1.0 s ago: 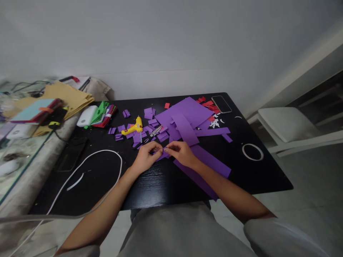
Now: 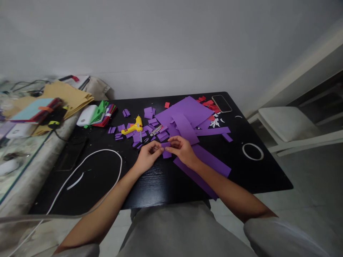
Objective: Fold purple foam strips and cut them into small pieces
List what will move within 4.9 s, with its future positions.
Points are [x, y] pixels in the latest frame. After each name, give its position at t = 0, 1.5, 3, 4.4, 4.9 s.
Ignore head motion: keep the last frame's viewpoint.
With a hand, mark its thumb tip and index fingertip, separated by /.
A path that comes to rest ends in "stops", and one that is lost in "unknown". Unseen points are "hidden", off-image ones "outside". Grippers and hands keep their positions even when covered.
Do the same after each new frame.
left hand: [165, 149]/[162, 150] [164, 148]/[161, 150] [161, 148]/[161, 144] [163, 146]/[160, 142] [165, 148]/[160, 146]
right hand: [165, 149]/[168, 141] [165, 148]/[166, 148] [165, 149]/[164, 143] [166, 147]/[168, 141] [166, 147]/[168, 140]

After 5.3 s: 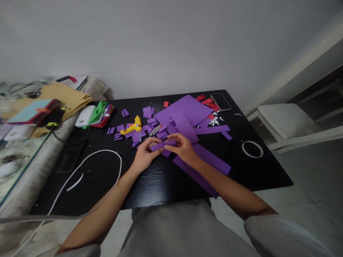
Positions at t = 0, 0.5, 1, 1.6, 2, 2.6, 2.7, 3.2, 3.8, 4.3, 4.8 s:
right hand: [164, 148]/[168, 138] [167, 143]/[168, 141] [167, 142]/[173, 134] [165, 146]/[165, 143] [165, 146]/[165, 144] [165, 145]/[165, 142] [165, 145]/[166, 142] [164, 147]/[164, 144] [165, 146]/[165, 144] [165, 146]/[165, 145] [165, 147]/[168, 143]

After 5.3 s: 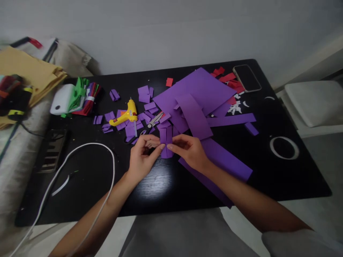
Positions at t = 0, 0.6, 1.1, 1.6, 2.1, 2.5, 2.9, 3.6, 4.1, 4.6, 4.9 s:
left hand: [164, 147]/[158, 141] [165, 146]/[160, 138] [165, 146]/[160, 139] [166, 146]/[160, 138] [166, 144]/[162, 144] [167, 146]/[163, 146] [168, 148]/[164, 149] [167, 147]/[163, 148] [162, 143]/[161, 144] [162, 147]/[162, 142] [163, 144]/[157, 141]

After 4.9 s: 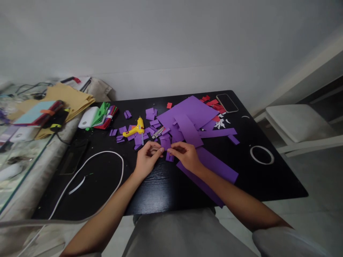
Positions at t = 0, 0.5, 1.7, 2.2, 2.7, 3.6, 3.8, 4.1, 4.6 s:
left hand: [164, 149]/[160, 148] [166, 151]/[165, 144] [167, 152]/[165, 146] [167, 152]/[164, 145] [167, 153]/[164, 146] [165, 152]/[160, 148] [166, 152]/[160, 152] [167, 153]/[165, 153] [165, 154]/[163, 156]

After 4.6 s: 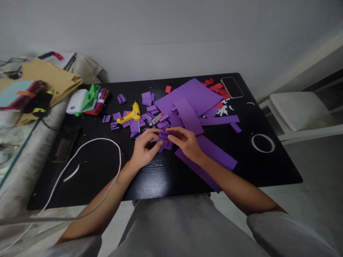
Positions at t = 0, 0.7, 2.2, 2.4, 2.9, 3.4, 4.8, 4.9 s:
left hand: [163, 142]/[161, 144] [163, 142]/[162, 144] [164, 139]/[164, 133] [164, 140]/[162, 134] [163, 139]/[162, 133] [163, 139]/[162, 136] stops
right hand: [168, 137]/[167, 131] [170, 135]/[167, 131] [166, 140]/[166, 135] [166, 139]/[165, 134] [166, 139]/[166, 135] [166, 139]/[166, 137] stops

